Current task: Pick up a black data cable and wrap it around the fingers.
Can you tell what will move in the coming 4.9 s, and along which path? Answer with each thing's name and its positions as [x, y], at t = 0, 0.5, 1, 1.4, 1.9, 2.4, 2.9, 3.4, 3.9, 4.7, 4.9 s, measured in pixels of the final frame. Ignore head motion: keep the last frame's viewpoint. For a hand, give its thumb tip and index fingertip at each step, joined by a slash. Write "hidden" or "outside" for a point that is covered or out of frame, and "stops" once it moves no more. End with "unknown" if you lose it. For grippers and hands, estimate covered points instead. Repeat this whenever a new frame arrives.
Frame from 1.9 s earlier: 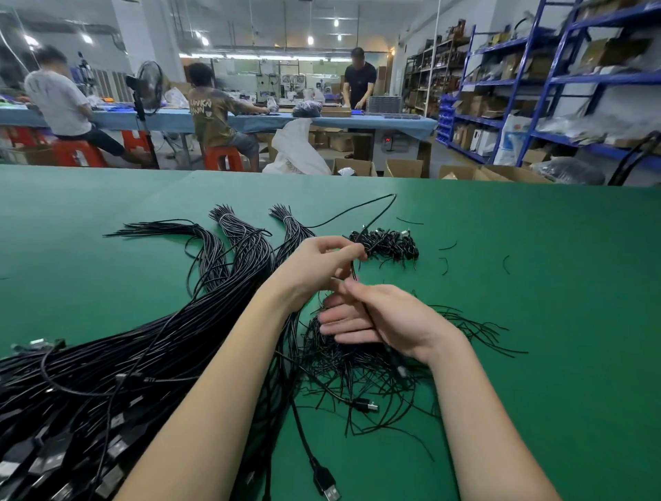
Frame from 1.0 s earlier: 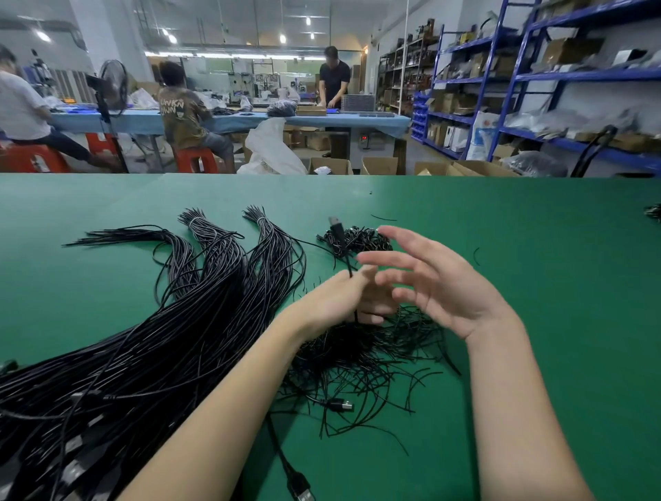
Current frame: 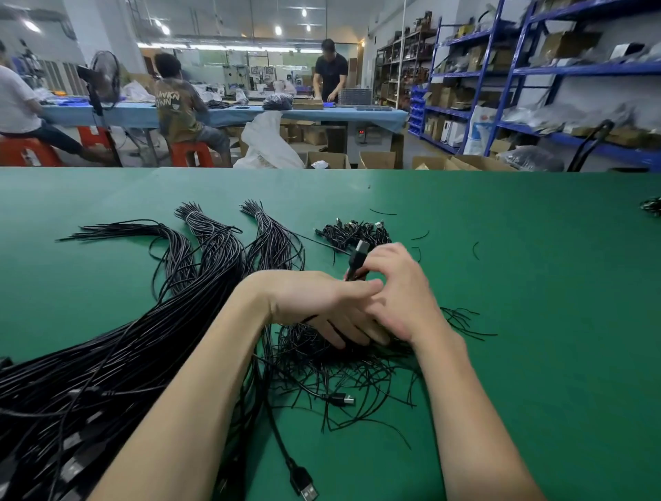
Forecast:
black USB data cable: [349, 275] [372, 234] [334, 262] [321, 277] [326, 287] [321, 253] [333, 289] [337, 266] [344, 272] [371, 280] [361, 264]
left hand: [381, 279]/[391, 327] [361, 237]/[377, 245] [337, 217]/[374, 230] [346, 218]/[403, 246] [356, 227]/[370, 243] [329, 197]/[374, 206] [369, 256]/[380, 283] [352, 230]/[372, 240] [370, 255]/[379, 269] [386, 265]/[388, 283] [365, 243]/[381, 255]
right hand: [349, 290]/[349, 288] [374, 243]/[378, 261] [367, 267]/[359, 285] [364, 293]/[366, 305] [364, 248]/[354, 249] [342, 283]/[347, 304] [378, 253]/[369, 256] [352, 260]/[355, 254] [372, 255]/[384, 264] [361, 232]/[369, 249] [374, 233]/[372, 239]

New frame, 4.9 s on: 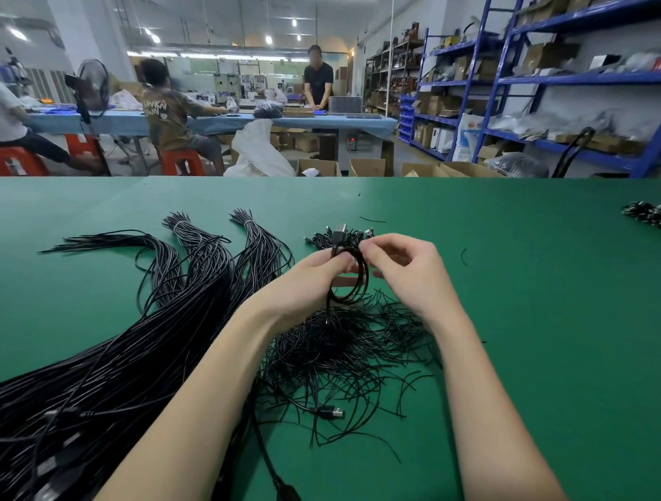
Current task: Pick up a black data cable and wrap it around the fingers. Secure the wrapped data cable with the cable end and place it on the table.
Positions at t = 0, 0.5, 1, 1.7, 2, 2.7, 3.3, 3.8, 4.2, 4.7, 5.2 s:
black USB data cable: [348, 275] [342, 273] [319, 257] [337, 255] [347, 254] [342, 288] [343, 296] [350, 279] [353, 279] [330, 261] [333, 261]
black twist tie: hidden hidden hidden hidden hidden hidden hidden hidden hidden [363, 321] [376, 245]
left hand: [352, 254]/[368, 265] [346, 256]/[354, 260] [326, 249]/[334, 257] [340, 256]/[340, 272] [342, 265]/[337, 266] [339, 247]/[362, 282] [354, 278]/[371, 293] [353, 269]/[361, 268] [356, 281]/[359, 277] [332, 265]/[330, 265] [335, 265]/[333, 261]
right hand: [360, 243]/[359, 249] [345, 260]/[349, 254] [325, 294]/[337, 311] [341, 254]/[334, 273] [330, 250]/[327, 275] [341, 261]/[350, 282] [351, 276]/[352, 274] [361, 264]/[365, 264] [358, 261]/[362, 257] [362, 320]/[364, 321] [385, 240]/[386, 240]

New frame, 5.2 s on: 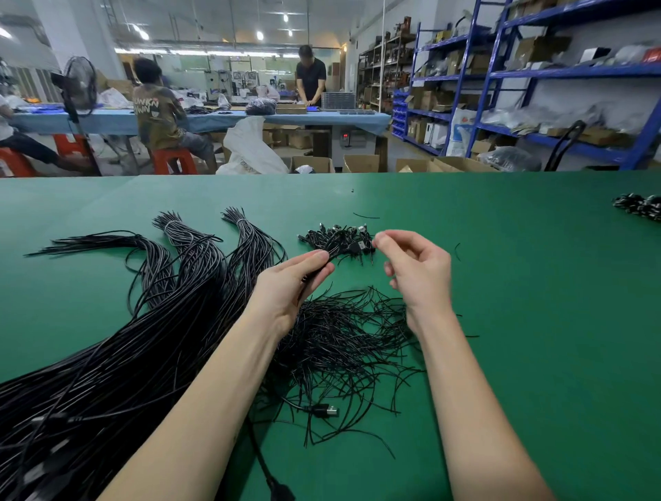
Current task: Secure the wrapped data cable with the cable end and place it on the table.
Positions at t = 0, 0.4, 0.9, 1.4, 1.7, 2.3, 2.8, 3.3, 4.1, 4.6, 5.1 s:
black USB data cable: [325, 258] [329, 254] [329, 257] [341, 255] [351, 257] [350, 288] [348, 294] [334, 262] [333, 265] [341, 269] [345, 272]
black twist tie: [368, 242] [342, 257] [335, 263] [338, 270] [346, 264] [343, 278] [347, 280] [337, 262] [347, 263] stops
left hand: [328, 262]/[326, 259] [328, 256]/[327, 253] [329, 253]/[329, 251] [336, 253]/[339, 250] [340, 257]/[344, 253] [343, 282]/[349, 284] [337, 294]/[342, 286] [335, 271]/[333, 264] [345, 271]/[350, 265] [346, 263]/[348, 269] [344, 268]/[350, 272]
right hand: [378, 236]/[378, 236] [352, 255]/[351, 259] [340, 264]/[340, 264] [333, 275]/[334, 274] [340, 280]/[337, 277] [350, 293]/[344, 279] [340, 281]/[348, 272] [344, 263]/[364, 255] [347, 264]/[350, 264] [351, 260]/[348, 256] [350, 263]/[348, 262]

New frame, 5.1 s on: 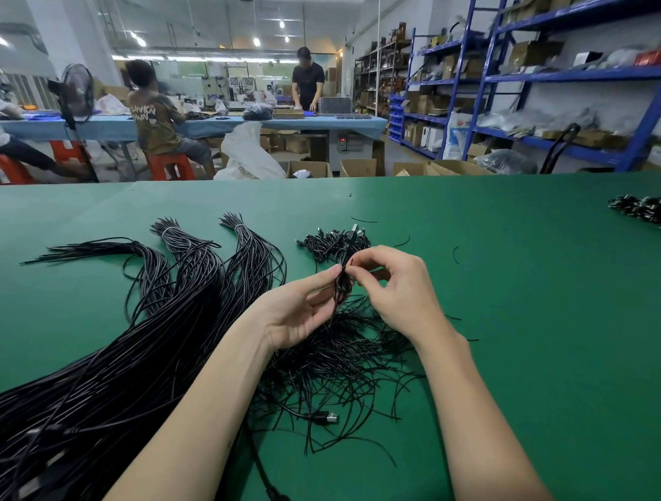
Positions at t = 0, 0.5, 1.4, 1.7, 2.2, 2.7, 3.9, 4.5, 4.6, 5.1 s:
black USB data cable: [343, 277] [351, 273] [331, 281] [329, 276] [336, 273] [341, 274] [342, 280] [346, 282] [340, 283] [338, 281]
black twist tie: [345, 268] [353, 269] [333, 278] [335, 278] [339, 275] [345, 272] [348, 275] [352, 275] [348, 276] [343, 282]
left hand: [342, 273]/[348, 277] [339, 276]/[347, 260] [330, 282]/[332, 280] [315, 248]/[331, 275] [337, 287]/[337, 270] [335, 268]/[341, 270] [347, 283]/[338, 275] [343, 271]/[351, 272] [349, 268]/[347, 282] [340, 290]/[339, 279]
right hand: [348, 267]/[346, 266] [352, 271]/[350, 269] [333, 276]/[335, 276] [335, 281]/[335, 278] [340, 273]/[343, 274] [344, 270]/[344, 271] [347, 270]/[349, 272] [351, 277]/[352, 279] [349, 275]/[350, 278] [344, 276]/[348, 278]

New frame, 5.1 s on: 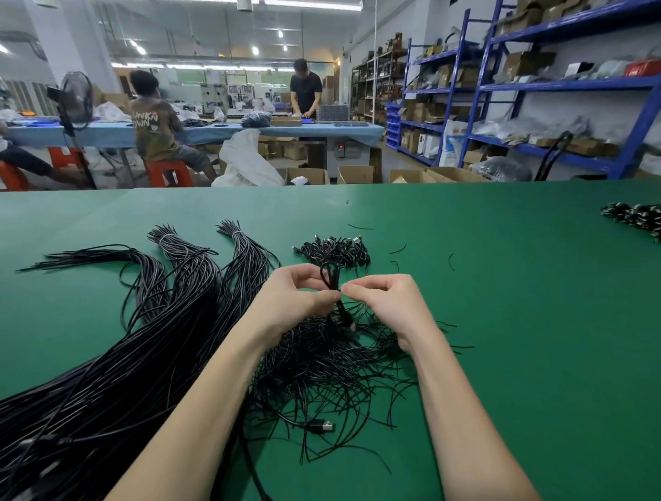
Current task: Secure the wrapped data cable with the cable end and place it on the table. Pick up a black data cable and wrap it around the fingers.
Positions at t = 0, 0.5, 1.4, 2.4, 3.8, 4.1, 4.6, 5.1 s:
black USB data cable: [335, 289] [341, 287] [334, 285] [332, 277] [314, 243] [323, 246] hidden hidden
black twist tie: [340, 290] [345, 286] [342, 286] [336, 274] hidden hidden hidden hidden
left hand: [337, 299]/[336, 288] [342, 286]/[334, 281] [337, 289]/[333, 265] [334, 282]/[336, 266] [323, 248]/[316, 248] [332, 249]/[319, 244] [340, 266]/[338, 261] [251, 306]/[245, 293]
right hand: [341, 285]/[344, 286] [343, 280]/[346, 281] [341, 287]/[344, 283] [339, 274]/[338, 273] [355, 294]/[351, 300] [349, 299]/[346, 307] [348, 299]/[343, 308] [339, 304]/[334, 308]

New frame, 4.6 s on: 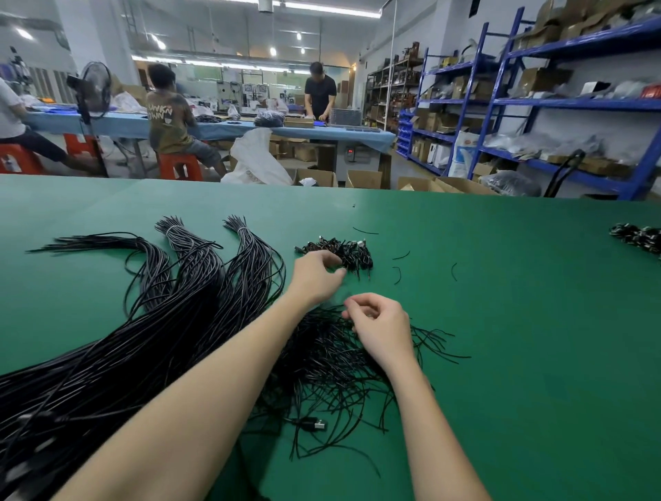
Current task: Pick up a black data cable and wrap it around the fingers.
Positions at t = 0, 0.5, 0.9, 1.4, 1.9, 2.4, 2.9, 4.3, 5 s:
black USB data cable: hidden hidden hidden [269, 293] [284, 296] [296, 301] [337, 261] [346, 259] [306, 296]
left hand: [343, 267]/[342, 262] [252, 301]/[247, 287] [262, 294]/[255, 298] [279, 280]/[290, 274] [284, 284]/[293, 276] [267, 305]/[275, 298] [261, 316]/[260, 289] [328, 255]/[309, 243] [292, 221]/[345, 232]
right hand: [349, 300]/[343, 309] [339, 305]/[334, 308] [314, 299]/[309, 302] [260, 313]/[255, 304] [288, 298]/[288, 288] [304, 281]/[298, 280] [329, 250]/[309, 242] [363, 262]/[346, 267] [313, 318]/[300, 328]

